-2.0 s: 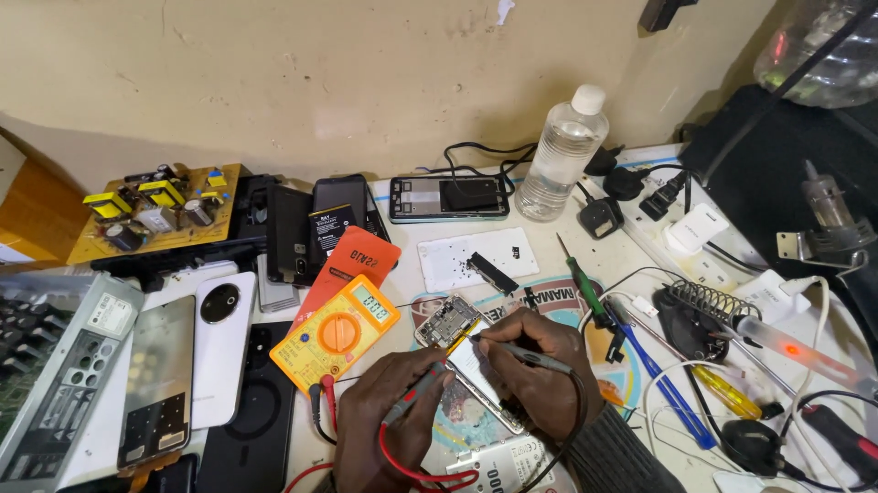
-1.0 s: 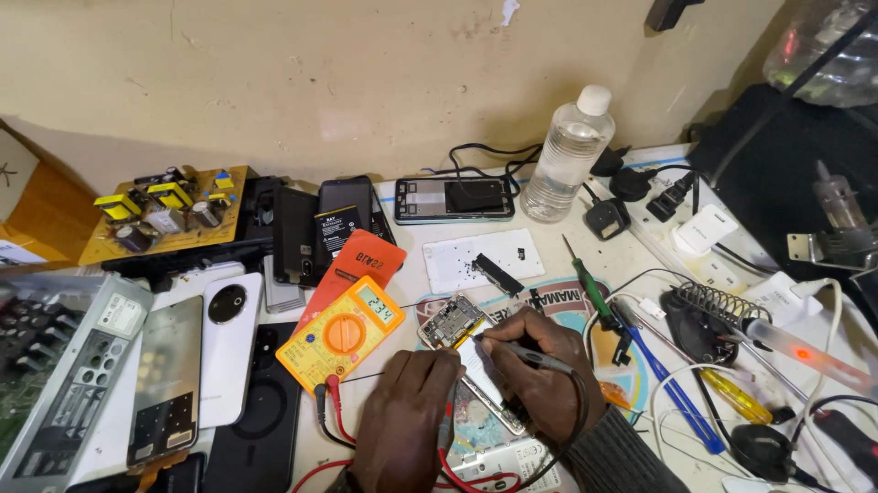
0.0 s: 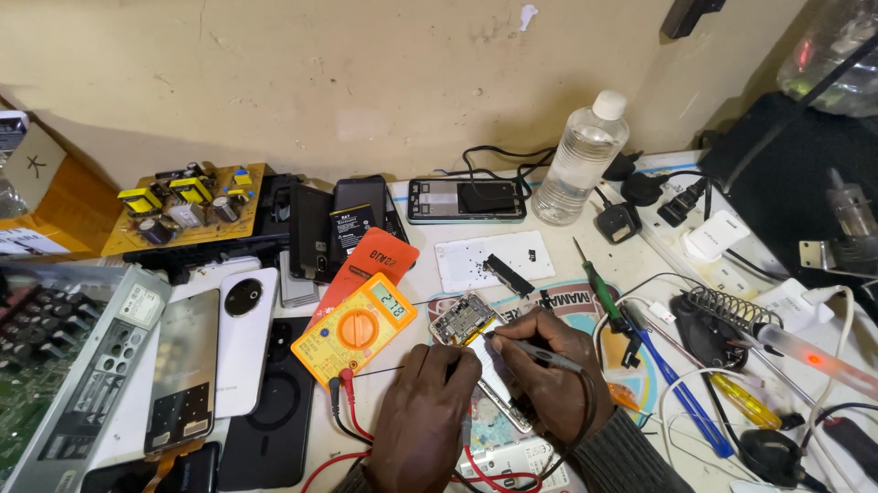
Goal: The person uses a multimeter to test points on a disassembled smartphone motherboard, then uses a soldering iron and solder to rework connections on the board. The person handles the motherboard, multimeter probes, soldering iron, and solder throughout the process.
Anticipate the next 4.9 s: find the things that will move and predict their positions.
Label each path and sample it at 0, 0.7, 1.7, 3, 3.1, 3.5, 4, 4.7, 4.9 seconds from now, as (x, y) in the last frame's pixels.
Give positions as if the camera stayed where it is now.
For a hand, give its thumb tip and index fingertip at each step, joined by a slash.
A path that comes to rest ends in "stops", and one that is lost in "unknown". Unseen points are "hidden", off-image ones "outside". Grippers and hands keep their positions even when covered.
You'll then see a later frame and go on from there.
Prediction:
opened smartphone with exposed battery: (484, 356) (484, 356) (484, 356) (557, 365) (591, 350) (644, 329) (661, 329) stops
red multimeter probe: (466, 427) (465, 427) (470, 438) (491, 439) stops
black multimeter probe: (542, 355) (542, 354) (580, 368) (668, 373) (715, 370) (774, 370) (780, 368) (776, 367) (767, 366)
white phone back cover: (494, 260) (494, 260) (494, 260) (494, 260) (494, 260) (515, 258) (518, 259) (505, 265) (505, 265)
small black plastic phone part: (509, 275) (509, 275) (509, 275) (515, 277) (515, 274) (520, 273) (510, 267) (500, 254) (510, 265)
left hand: (442, 403)/(476, 357) (443, 399)/(473, 358) (438, 399)/(485, 386) (503, 284)/(520, 264) (512, 276)/(513, 263) (517, 263)/(510, 256) (505, 252)/(499, 245) (513, 308)/(529, 320) (464, 261)/(489, 265)
right hand: (499, 341)/(500, 340) (498, 341)/(501, 339) (537, 344)/(525, 332) (605, 369)/(624, 326) (643, 363)/(674, 320) (704, 360)/(737, 315) (721, 362)/(753, 321) (724, 365)/(748, 319) (717, 363)/(741, 320)

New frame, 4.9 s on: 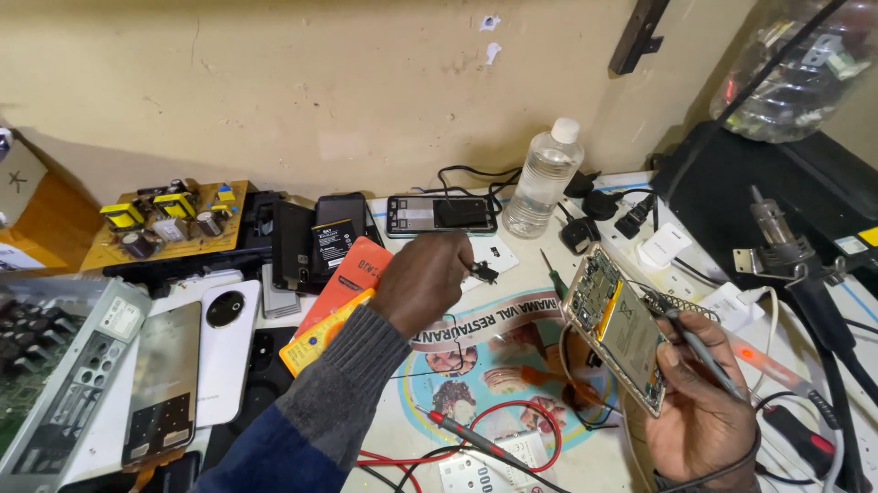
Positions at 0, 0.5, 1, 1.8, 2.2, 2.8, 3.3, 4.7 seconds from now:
opened smartphone with exposed battery: (617, 329) (556, 342) (460, 251) (481, 255) (475, 197) (467, 142) (489, 140) (512, 155)
black multimeter probe: (705, 356) (667, 335) (541, 362) (520, 342) (506, 329) stops
thin metal tool: hidden hidden hidden hidden hidden (529, 248) (546, 262) (530, 251)
left hand: (440, 270)/(463, 274) (494, 273)/(553, 313) (460, 289)/(464, 256) (475, 322)/(489, 251) (487, 252)/(494, 186) (468, 211)/(473, 137) (472, 219)/(467, 141) (490, 239)/(475, 144)
right hand: (664, 356)/(683, 317) (615, 339)/(630, 298) (517, 366)/(501, 329) (544, 337)/(539, 317) (537, 280)/(548, 281) (512, 258)/(550, 254) (581, 313)/(556, 258) (531, 274)/(552, 247)

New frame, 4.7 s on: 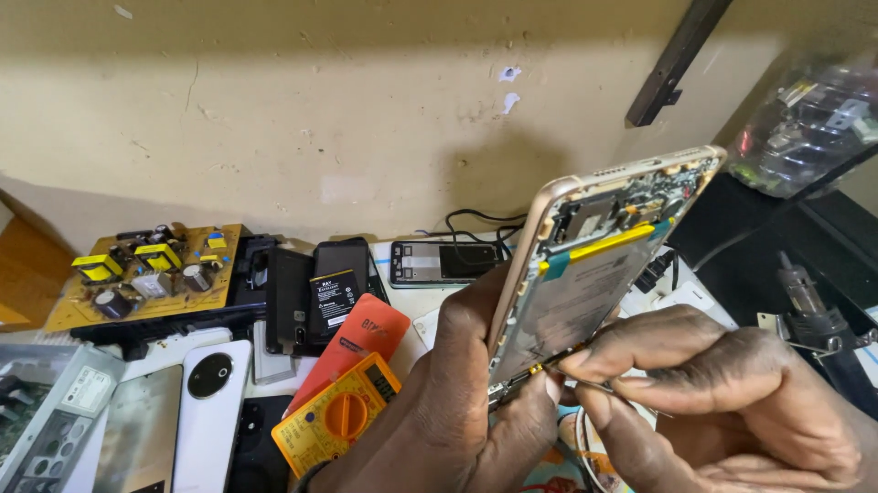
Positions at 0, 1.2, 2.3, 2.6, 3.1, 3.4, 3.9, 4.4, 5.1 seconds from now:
opened smartphone with exposed battery: (583, 281) (575, 278) (563, 283) (561, 279) (569, 283) (569, 286) (538, 298) (520, 364) (523, 441)
soldering iron with red light: (812, 461) (812, 461) (812, 461) (812, 461) (812, 461) (812, 461) (812, 461) (812, 461) outside
thin metal tool: (597, 386) (592, 377) (580, 375) (584, 372) (588, 374) (584, 384) (660, 321) hidden hidden
left hand: (553, 379)/(521, 242) (557, 373)/(512, 266) (541, 376)/(513, 274) (544, 374)/(513, 297) (548, 379)/(509, 281) (543, 377)/(507, 284) (531, 319)/(519, 267) (523, 396)/(515, 315) (511, 425)/(495, 390)
right hand: (597, 414)/(630, 391) (585, 394)/(631, 383) (585, 373)/(627, 388) (592, 368)/(630, 386) (597, 375)/(635, 389) (592, 383)/(627, 392) (673, 336)/(706, 338) (558, 472)/(550, 451) outside

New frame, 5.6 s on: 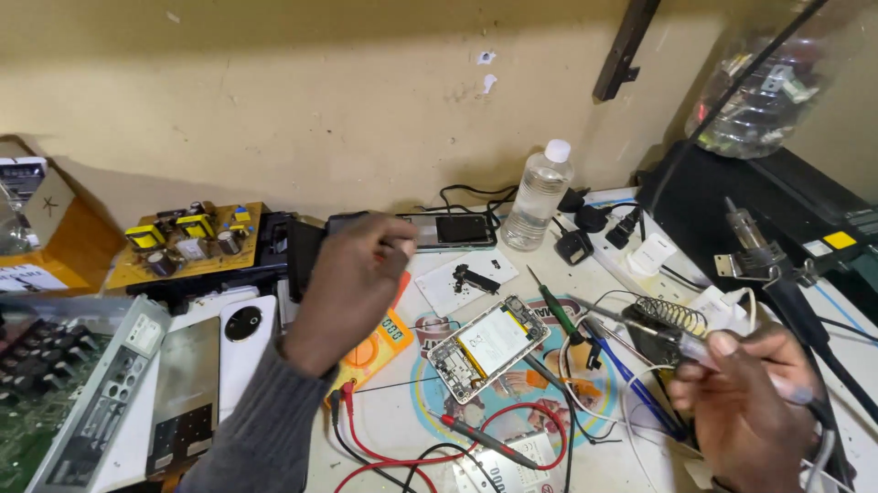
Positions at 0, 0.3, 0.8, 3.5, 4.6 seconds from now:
soldering iron with red light: (713, 359) (618, 327) (658, 318) (551, 290) (638, 300)
left hand: (404, 246)/(422, 238) (307, 239)/(320, 231) (198, 231)/(199, 209) outside (448, 302)/(451, 276)
right hand: (721, 341)/(745, 355) (599, 318)/(599, 308) (657, 311)/(640, 295) (512, 264)/(468, 253) (633, 301)/(631, 286)

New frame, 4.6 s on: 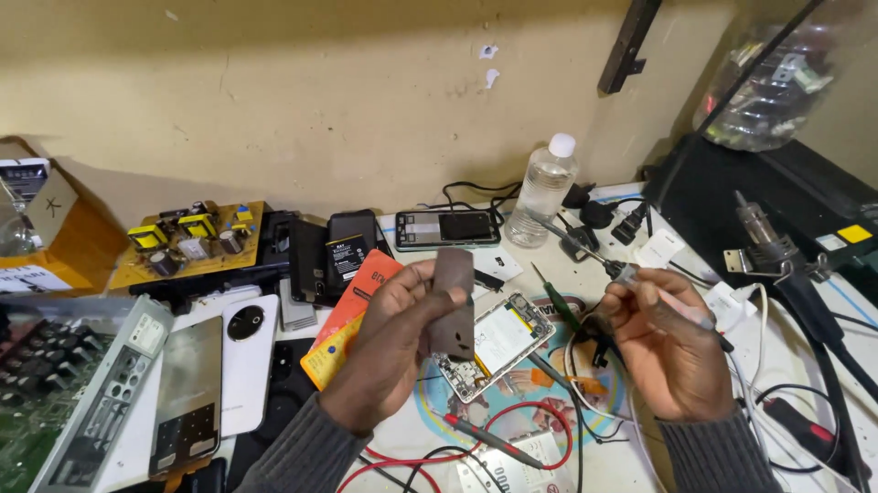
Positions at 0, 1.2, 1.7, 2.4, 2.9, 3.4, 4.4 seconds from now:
soldering iron with red light: (652, 290) (632, 308) (619, 329) (661, 296) (649, 302) (662, 299) (753, 296)
flat brown and green strip: (453, 303) (471, 342) (462, 335) (389, 361) (417, 410) stops
left hand: (461, 294)/(463, 269) (476, 336)/(492, 296) (472, 335)/(485, 291) (399, 365)/(405, 364) (314, 302)/(322, 299) (410, 386)/(383, 377) (605, 405)/(607, 403)
right hand: (647, 292)/(644, 277) (592, 304)/(605, 307) (598, 311)/(606, 321) (631, 298)/(638, 277) (645, 290)/(629, 284) (650, 287)/(641, 290) (753, 278)/(752, 285)

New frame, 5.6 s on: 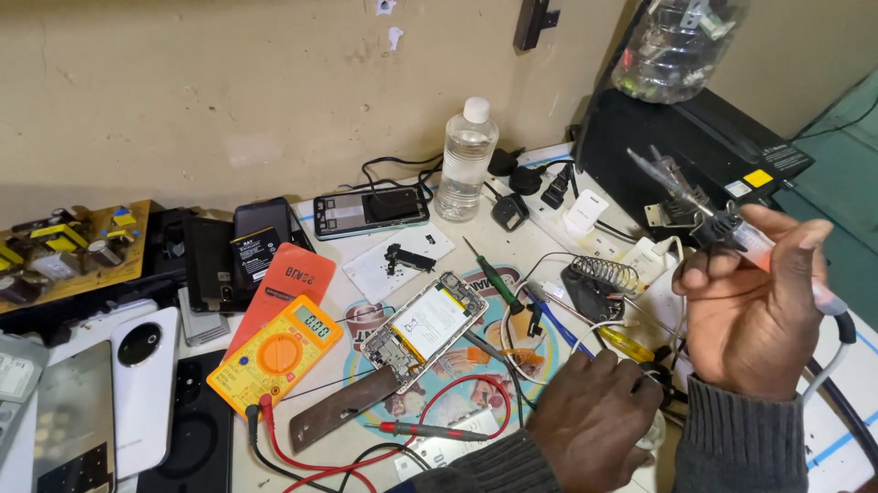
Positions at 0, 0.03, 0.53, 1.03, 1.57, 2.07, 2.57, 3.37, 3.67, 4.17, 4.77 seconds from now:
soldering iron with red light: (755, 246) (754, 246) (628, 284) (581, 289) (627, 284) (794, 238) (753, 271) (542, 321) (580, 309) (554, 344) (581, 308)
white solder spool: (650, 431) (651, 430) (523, 345) (456, 315) (397, 284) (162, 200) (236, 244) (422, 354) (413, 334) (431, 291) (486, 432)
white cable: (597, 330) (597, 330) (578, 372) (460, 352) (487, 285) (543, 255) (565, 241) stops
left hand: (648, 459)/(641, 403) (650, 452)/(641, 403) (526, 358)/(546, 313) (438, 316)/(476, 271) (373, 271)/(402, 260) (116, 197)/(148, 178) unknown
right hand: (815, 230)/(750, 222) (823, 233)/(746, 220) (586, 320)/(581, 260) (521, 341)/(541, 257) (567, 320)/(589, 254) (729, 262)/(752, 259) (710, 249)/(730, 214) (468, 366)/(505, 292) (502, 344)/(533, 279) (477, 358)/(507, 316) (496, 338)/(525, 293)

